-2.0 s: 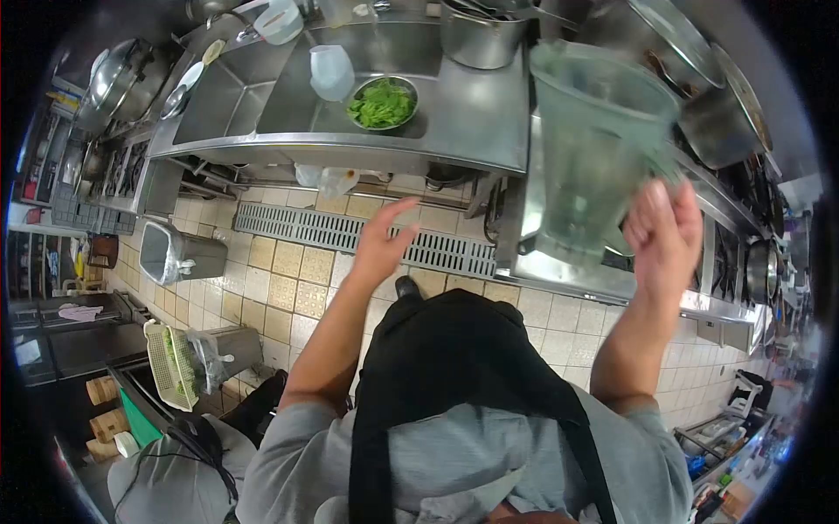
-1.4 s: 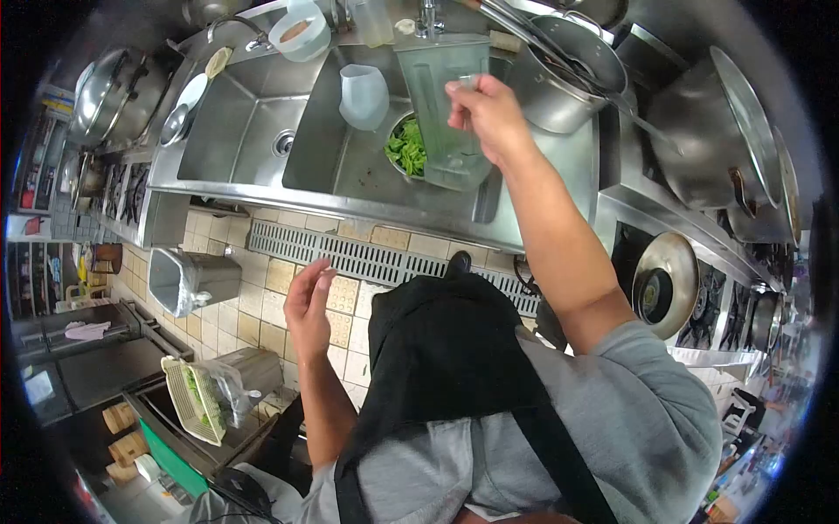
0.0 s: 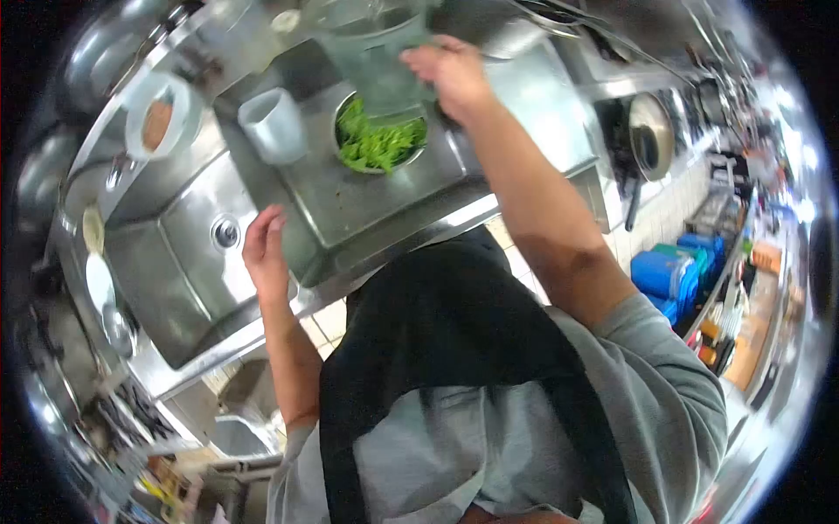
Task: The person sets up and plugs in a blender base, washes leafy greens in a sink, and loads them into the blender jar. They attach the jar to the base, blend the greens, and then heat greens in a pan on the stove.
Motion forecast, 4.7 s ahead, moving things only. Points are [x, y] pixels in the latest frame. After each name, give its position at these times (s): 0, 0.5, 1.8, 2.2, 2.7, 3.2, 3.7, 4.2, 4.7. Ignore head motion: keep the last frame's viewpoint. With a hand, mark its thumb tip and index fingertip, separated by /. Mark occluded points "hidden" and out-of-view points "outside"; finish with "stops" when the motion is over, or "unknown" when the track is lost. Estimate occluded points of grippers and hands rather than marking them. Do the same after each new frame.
clear blender jar: [376, 52] [384, 63] [394, 54] [448, 62] [595, 108] [524, 63] [411, 48] [408, 51] [578, 105]
left hand: [275, 222]/[274, 209] [275, 224]/[273, 214] [297, 172]/[298, 162] [334, 65]/[334, 63] [324, 3]/[323, 8] [324, 12]/[324, 16] [331, 11]/[337, 8] outside/[338, 5] outside
right hand: [405, 55]/[413, 50] [413, 64]/[422, 63] [427, 60]/[436, 56] [488, 85]/[492, 80] [617, 164]/[618, 138] [571, 114]/[581, 119] [447, 70]/[450, 75] [454, 75]/[463, 81] [629, 161]/[623, 142]

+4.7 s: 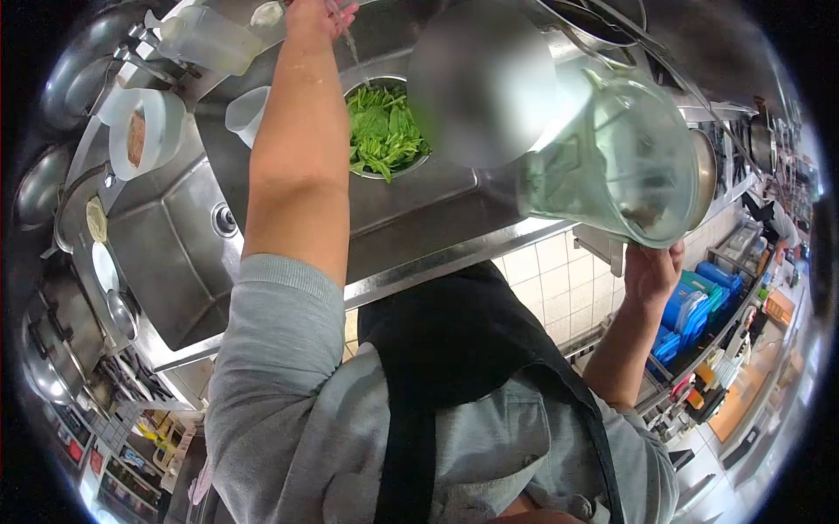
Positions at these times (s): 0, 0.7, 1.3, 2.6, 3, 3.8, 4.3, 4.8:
clear blender jar: [610, 164] [636, 181] [648, 176] [640, 164] stops
handful of leafy greens: hidden [372, 119] [364, 126] [634, 155] [632, 165] stops
handful of leafy greens: hidden hidden hidden hidden hidden hidden [379, 112] [365, 123]
left hand: outside [375, 142]/[375, 111] [352, 136]/[340, 112] [679, 214]/[688, 181] [449, 103]/[441, 87] [407, 126]/[353, 97] [385, 121]/[357, 103] [354, 131]/[342, 115]
right hand: [654, 244]/[654, 216] [655, 237]/[668, 218] [643, 218]/[640, 227] [616, 306]/[617, 302] [665, 271]/[678, 250] [658, 243]/[656, 231] [658, 242]/[653, 226] [650, 238]/[647, 223]

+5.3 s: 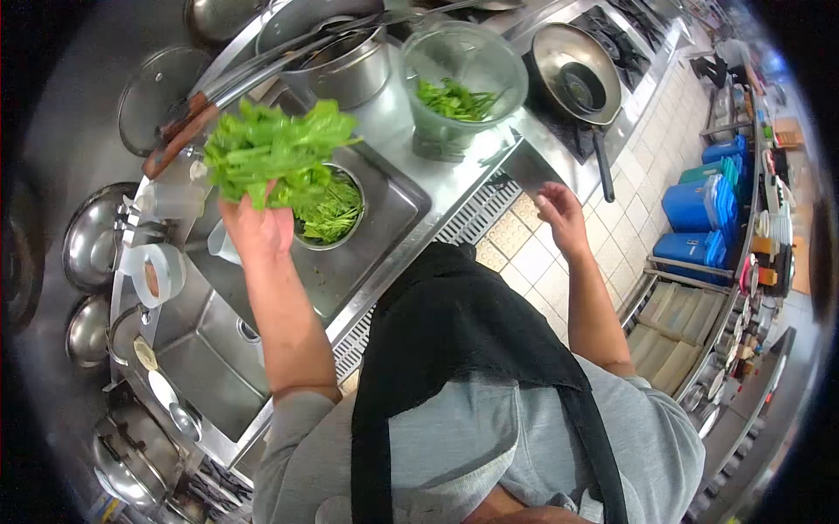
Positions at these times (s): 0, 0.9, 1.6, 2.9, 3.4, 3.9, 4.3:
handful of leafy greens: [278, 151] [465, 102] [462, 90] [462, 90] [462, 90] hidden hidden
handful of leafy greens: hidden hidden hidden [321, 216] [296, 205] [492, 76] [461, 105]
left hand: [261, 172]/[245, 150] [439, 100]/[443, 91] [314, 185]/[310, 186] [321, 244]/[316, 237] [298, 213]/[285, 190] [445, 54]/[483, 32] [444, 99]/[449, 89]
right hand: [541, 199]/[545, 187] [571, 256]/[572, 255] [554, 257]/[554, 257] [531, 294]/[535, 297] [531, 277]/[533, 278] [548, 279]/[550, 281] [547, 299]/[548, 303]

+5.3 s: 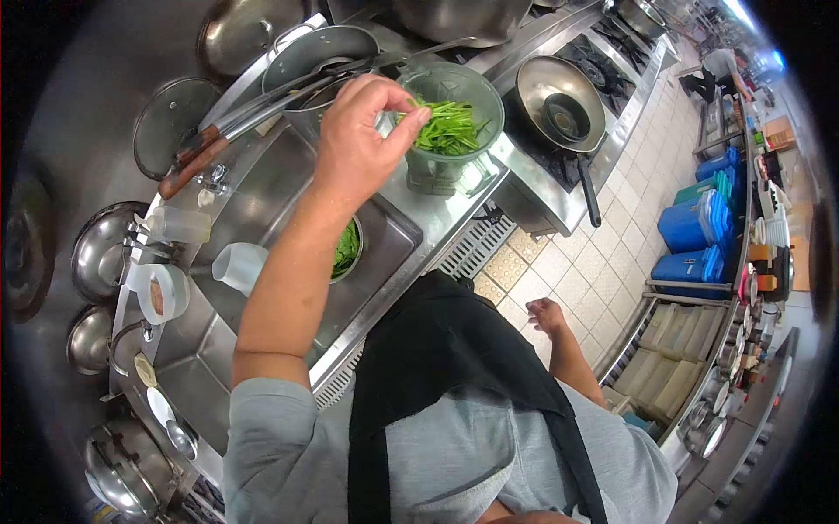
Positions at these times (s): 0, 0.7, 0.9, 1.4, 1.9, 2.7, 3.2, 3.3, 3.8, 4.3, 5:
clear blender jar: [446, 128] [446, 128] [446, 128] [446, 128] [435, 137] [644, 28] [696, 76] [700, 81] [722, 95] [769, 134] [791, 188]
handful of leafy greens: [446, 128] [446, 128] [446, 128] [446, 128] [434, 124] [670, 19] [711, 68] [714, 73] [731, 91] [775, 132] [794, 192]
left hand: [422, 119]/[411, 110] [251, 189]/[249, 188] [231, 183]/[230, 178] [404, 224]/[403, 204] [471, 163]/[463, 179] [689, 53]/[674, 55] [711, 73]/[708, 87] [714, 77]/[711, 90] [725, 89]/[723, 90] [766, 122]/[763, 123] [791, 181]/[790, 180]
right hand: [528, 305]/[530, 306] [522, 354]/[523, 357] [527, 347]/[529, 352] [519, 353]/[522, 357] [558, 390]/[555, 397] [649, 318]/[644, 326] [648, 329]/[641, 336] [662, 307]/[654, 319] [702, 242]/[695, 245] [696, 248]/[688, 249] [700, 185]/[691, 182]

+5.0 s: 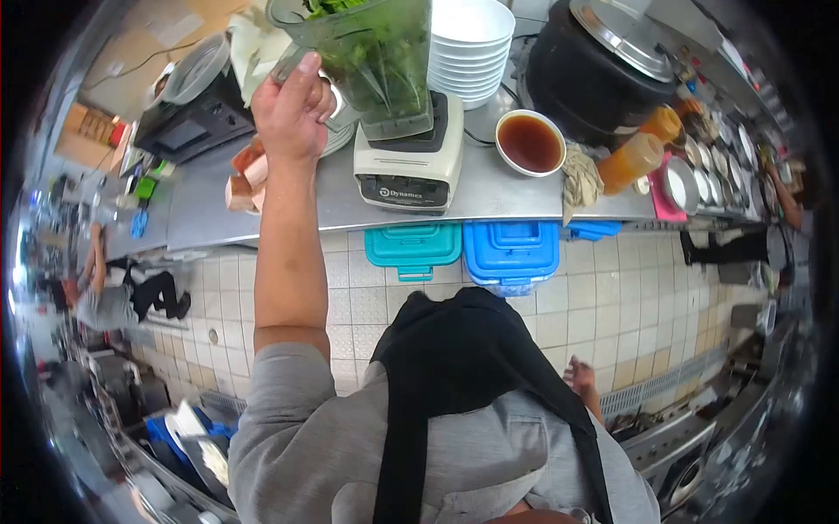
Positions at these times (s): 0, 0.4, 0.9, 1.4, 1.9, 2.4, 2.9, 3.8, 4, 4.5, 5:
clear blender jar: [376, 55] [393, 64] stops
black blender lid: [689, 476] [689, 476] [689, 476] [689, 476] [689, 476] [689, 476] [688, 479] [613, 383] [578, 356] outside outside
handful of leafy greens: [357, 16] [388, 32] [390, 39] stops
left hand: [308, 61]/[310, 72] [340, 49]/[340, 60] [296, 77]/[307, 67] [599, 226]/[593, 221] [527, 294]/[519, 292] [716, 297]/[711, 294] [624, 358]/[615, 351] [620, 402]/[581, 359] [589, 373]/[530, 331] unknown
right hand: [573, 356]/[569, 362] [514, 395]/[517, 395] [546, 377]/[543, 383] [555, 438]/[553, 437] [603, 426]/[597, 429] [686, 474]/[684, 475] [694, 476]/[692, 481] [628, 381]/[623, 380] [613, 321]/[605, 320] [558, 247]/[554, 248] [544, 338]/[543, 340]

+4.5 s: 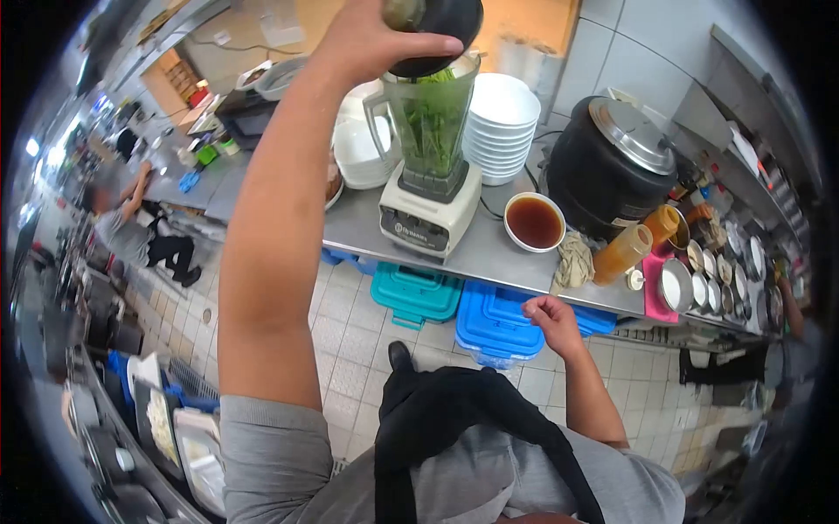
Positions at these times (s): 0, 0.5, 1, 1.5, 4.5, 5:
black blender lid: [433, 29] [423, 59] [420, 62] [411, 60] hidden hidden
left hand: [449, 47]/outside [431, 75]/[450, 27] [442, 71]/[448, 31] [423, 63]/[436, 28] unknown
right hand: [530, 309]/[528, 311] [502, 399]/[502, 401] [484, 411]/[484, 411] [437, 396]/[438, 396] unknown

